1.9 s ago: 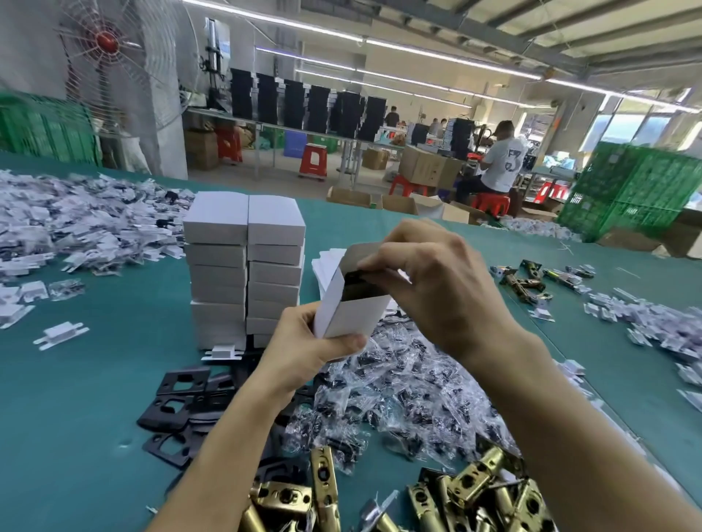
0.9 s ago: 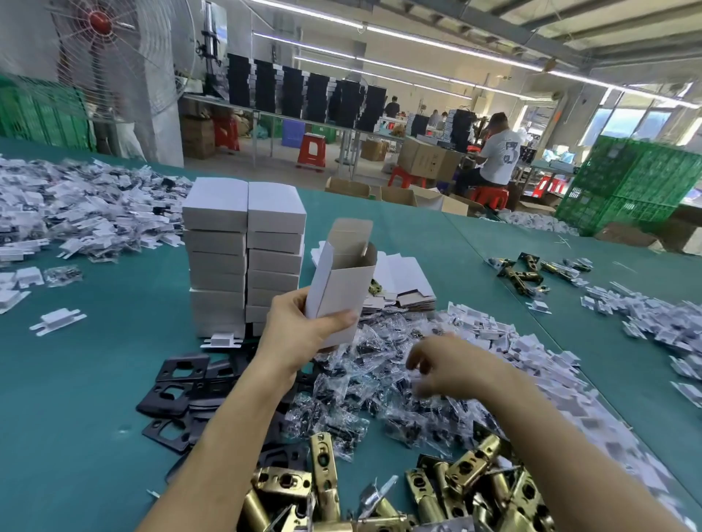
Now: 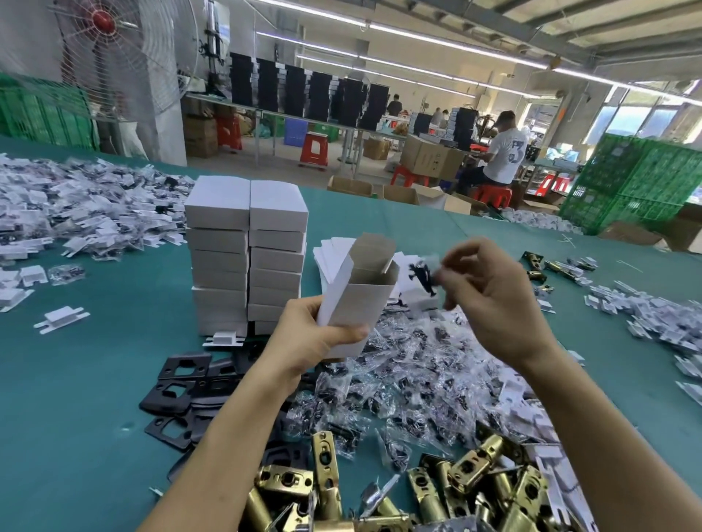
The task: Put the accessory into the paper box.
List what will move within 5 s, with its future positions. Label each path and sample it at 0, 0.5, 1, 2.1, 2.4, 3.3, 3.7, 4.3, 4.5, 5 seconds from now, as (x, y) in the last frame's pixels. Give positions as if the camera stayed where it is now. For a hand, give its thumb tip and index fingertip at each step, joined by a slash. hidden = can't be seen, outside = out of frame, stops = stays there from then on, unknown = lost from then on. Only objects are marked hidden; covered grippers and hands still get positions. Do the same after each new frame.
white paper box: (358, 302) (369, 313) (371, 313) (387, 371) (386, 373) (384, 376) (384, 378) (382, 382) (380, 381) (385, 371)
left hand: (368, 336)/(358, 312) (382, 348)/(380, 321) (383, 345)/(378, 318) (393, 347)/(398, 311) (393, 355)/(402, 337) (389, 331)/(390, 323) (386, 341)/(389, 332) (392, 362)/(395, 342) (390, 358)/(393, 345) (395, 344)/(390, 320)
right hand: (436, 273)/(441, 270) (378, 279)/(380, 270) (391, 295)/(382, 280) (410, 351)/(399, 348) (404, 351)/(403, 317) (408, 343)/(411, 333) (409, 349)/(408, 338) (410, 367)/(404, 349) (401, 371)/(392, 347) (410, 357)/(406, 339)

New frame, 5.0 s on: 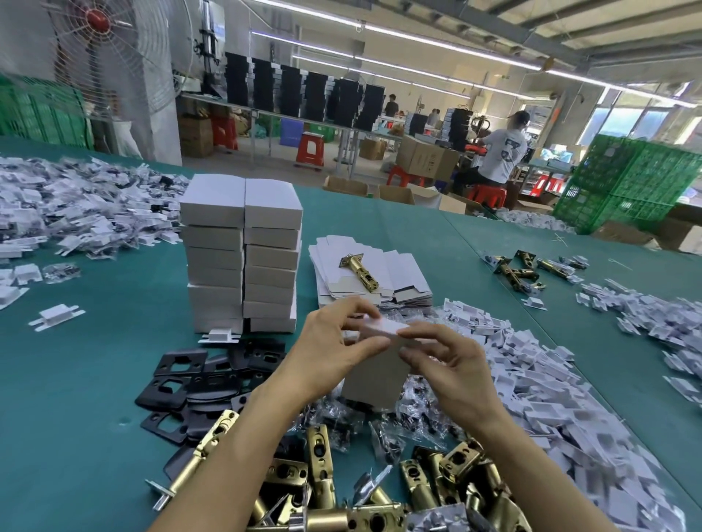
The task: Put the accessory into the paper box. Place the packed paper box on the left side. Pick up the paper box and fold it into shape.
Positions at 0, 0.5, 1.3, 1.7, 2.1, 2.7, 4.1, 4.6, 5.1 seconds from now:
white paper box: (378, 365) (379, 268) (219, 170) (217, 172) stops
white paper box: hidden hidden hidden hidden hidden hidden (350, 260) (353, 251) (369, 236)
brass latch with faceplate: (360, 272) (360, 272) (360, 272) (360, 272) (360, 272) (360, 269) (403, 274) (405, 272) (361, 270)
left hand: (388, 338)/(383, 316) (381, 276)/(341, 254) (234, 161)/(185, 171) (240, 162)/(179, 180) (237, 179)/(179, 173) (338, 285)/(345, 278) (342, 289)/(357, 273) (334, 265)/(346, 260) (345, 241)/(354, 227)
right hand: (403, 351)/(399, 334) (417, 266)/(416, 255) (378, 322)/(373, 311) (371, 330)/(365, 320) (365, 322)/(360, 317) (366, 281)/(356, 278) (407, 289)/(393, 282) (409, 282)/(396, 275) (363, 285)/(350, 289)

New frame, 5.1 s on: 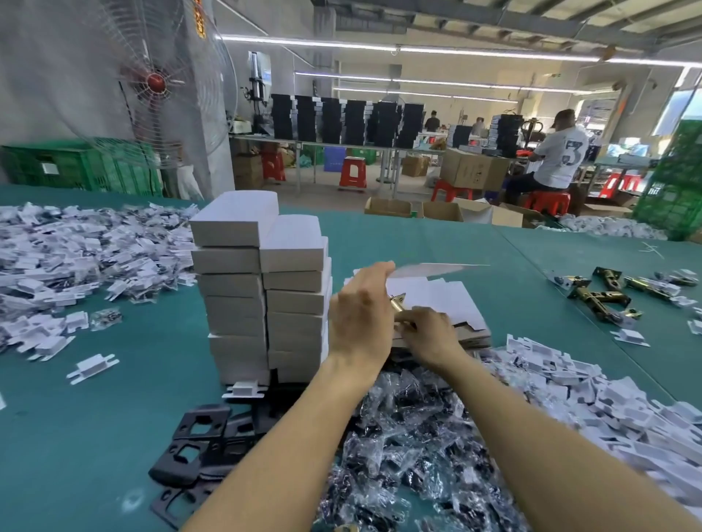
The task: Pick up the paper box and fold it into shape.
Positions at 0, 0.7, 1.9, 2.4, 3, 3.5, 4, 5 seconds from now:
white paper box: (406, 271) (431, 344) (359, 440) (368, 435) (429, 413) (420, 442) (416, 444) (431, 406)
brass latch with faceplate: (400, 309) (387, 332) stops
left hand: (377, 279)/(388, 261) (489, 381)/(430, 299) (364, 378)/(431, 384) (381, 335)/(450, 378) (469, 416)/(422, 312) (444, 394)/(427, 382) (432, 393)/(433, 365) (464, 453)/(423, 340)
right hand: (405, 323)/(389, 329) (445, 320)/(433, 307) (424, 403)/(425, 328) (426, 385)/(415, 348) (467, 378)/(453, 345) (454, 404)/(449, 389) (464, 379)/(448, 361) (453, 383)/(455, 352)

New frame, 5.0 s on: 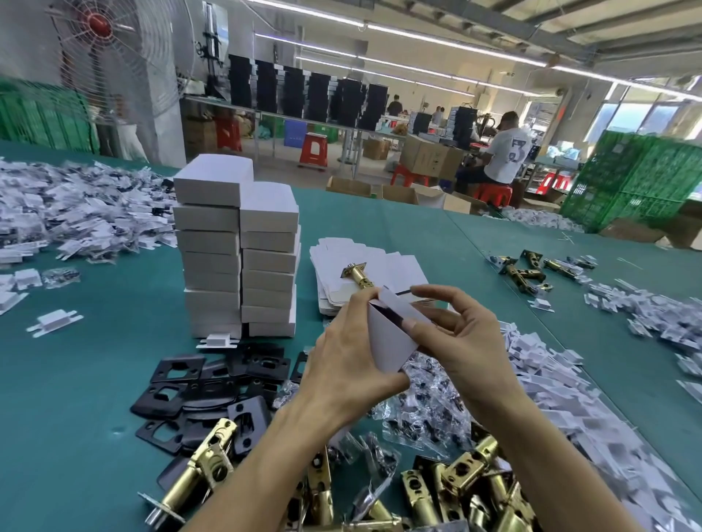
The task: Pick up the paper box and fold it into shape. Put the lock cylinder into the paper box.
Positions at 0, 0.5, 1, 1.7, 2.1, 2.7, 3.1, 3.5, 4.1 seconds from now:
white paper box: (386, 340) (378, 338) (379, 340) (409, 285) (343, 291) (325, 283) (335, 273) (336, 281) (365, 322)
brass latch lock cylinder: (320, 485) (320, 485) (320, 485) (320, 485) (320, 485) (319, 480) (345, 447) (402, 333) (396, 274)
left hand: (408, 375)/(382, 290) (405, 360)/(376, 276) (413, 352)/(383, 293) (380, 269)/(359, 282) (379, 290)/(356, 256) (350, 287)/(341, 263) (363, 291)/(351, 263) (361, 296)/(346, 280) (377, 359)/(372, 328)
right hand: (403, 322)/(407, 297) (402, 322)/(385, 301) (402, 331)/(395, 317) (421, 315)/(449, 269) (370, 360)/(374, 340) (308, 453)/(318, 441) (345, 419)/(352, 405) (424, 313)/(425, 303) (399, 258)/(400, 232)

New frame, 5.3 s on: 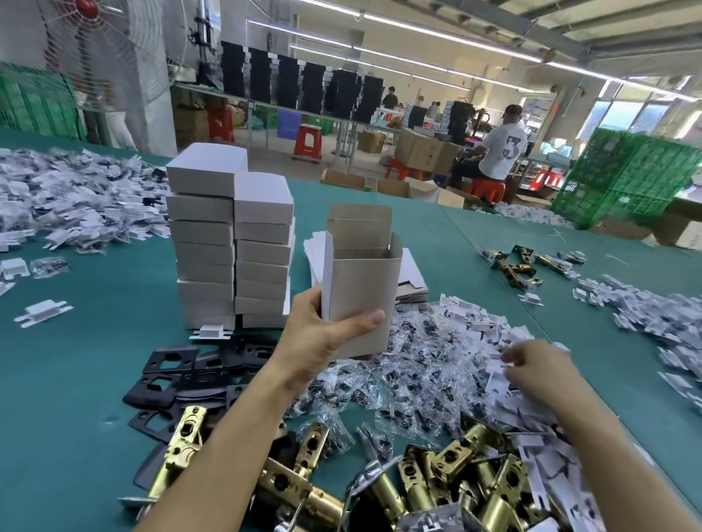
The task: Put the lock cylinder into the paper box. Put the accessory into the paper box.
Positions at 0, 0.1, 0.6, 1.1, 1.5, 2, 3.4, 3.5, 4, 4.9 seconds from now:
white paper box: (361, 294) (362, 292) (357, 280) (363, 288) (363, 289) (371, 303) (298, 251) (298, 249) (305, 242) (339, 285)
white plastic insert: hidden hidden hidden (453, 238) (395, 262) hidden hidden hidden hidden hidden
black strike plate: hidden hidden hidden hidden hidden hidden hidden hidden (294, 349) (350, 264)
left hand: (384, 322)/(374, 293) (384, 319)/(376, 295) (387, 321)/(377, 298) (383, 323)/(375, 314) (380, 319)/(370, 313) (382, 324)/(375, 298) (320, 268)/(303, 260) (320, 268)/(301, 260) (325, 268)/(309, 257) (360, 317)/(349, 290)
right hand: (514, 372)/(504, 364) (501, 382)/(511, 384) (495, 377)/(498, 361) (457, 248)/(465, 246) (394, 259)/(409, 253) (402, 271)/(407, 273) (274, 372)/(272, 355) (250, 388)/(265, 363) (292, 347)/(300, 337) (345, 253)/(321, 248)

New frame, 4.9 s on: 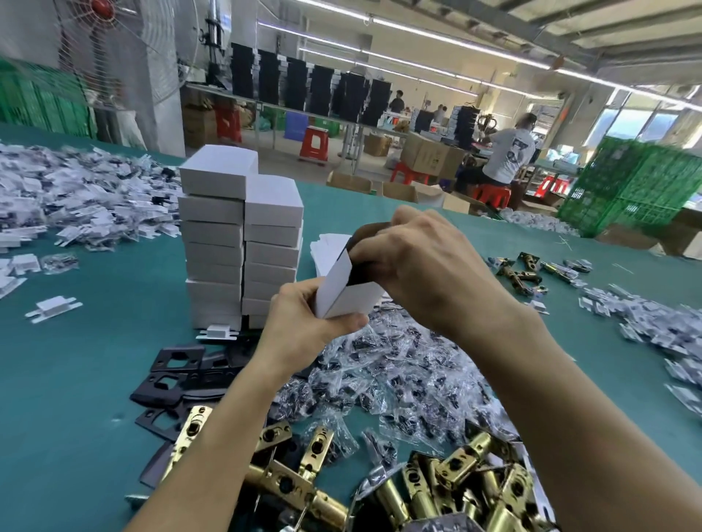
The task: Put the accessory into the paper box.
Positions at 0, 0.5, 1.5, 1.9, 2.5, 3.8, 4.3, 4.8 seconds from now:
white paper box: (347, 290) (346, 288) (352, 284) (361, 302) (369, 301) (393, 374) (386, 377) (389, 380)
small clear bag of screws: hidden hidden (418, 224) (364, 275) hidden hidden hidden hidden
left hand: (368, 322)/(356, 294) (361, 321)/(346, 294) (369, 312)/(353, 282) (383, 343)/(369, 307) (386, 340)/(374, 305) (396, 364)/(398, 331) (394, 375)/(397, 341) (397, 339)/(393, 322)
right hand: (355, 258)/(331, 253) (385, 253)/(377, 253) (429, 224)/(421, 206) (374, 265)/(348, 269) (412, 277)/(372, 264) (411, 361)/(399, 351) (420, 337)/(406, 335) (409, 351)/(407, 340)

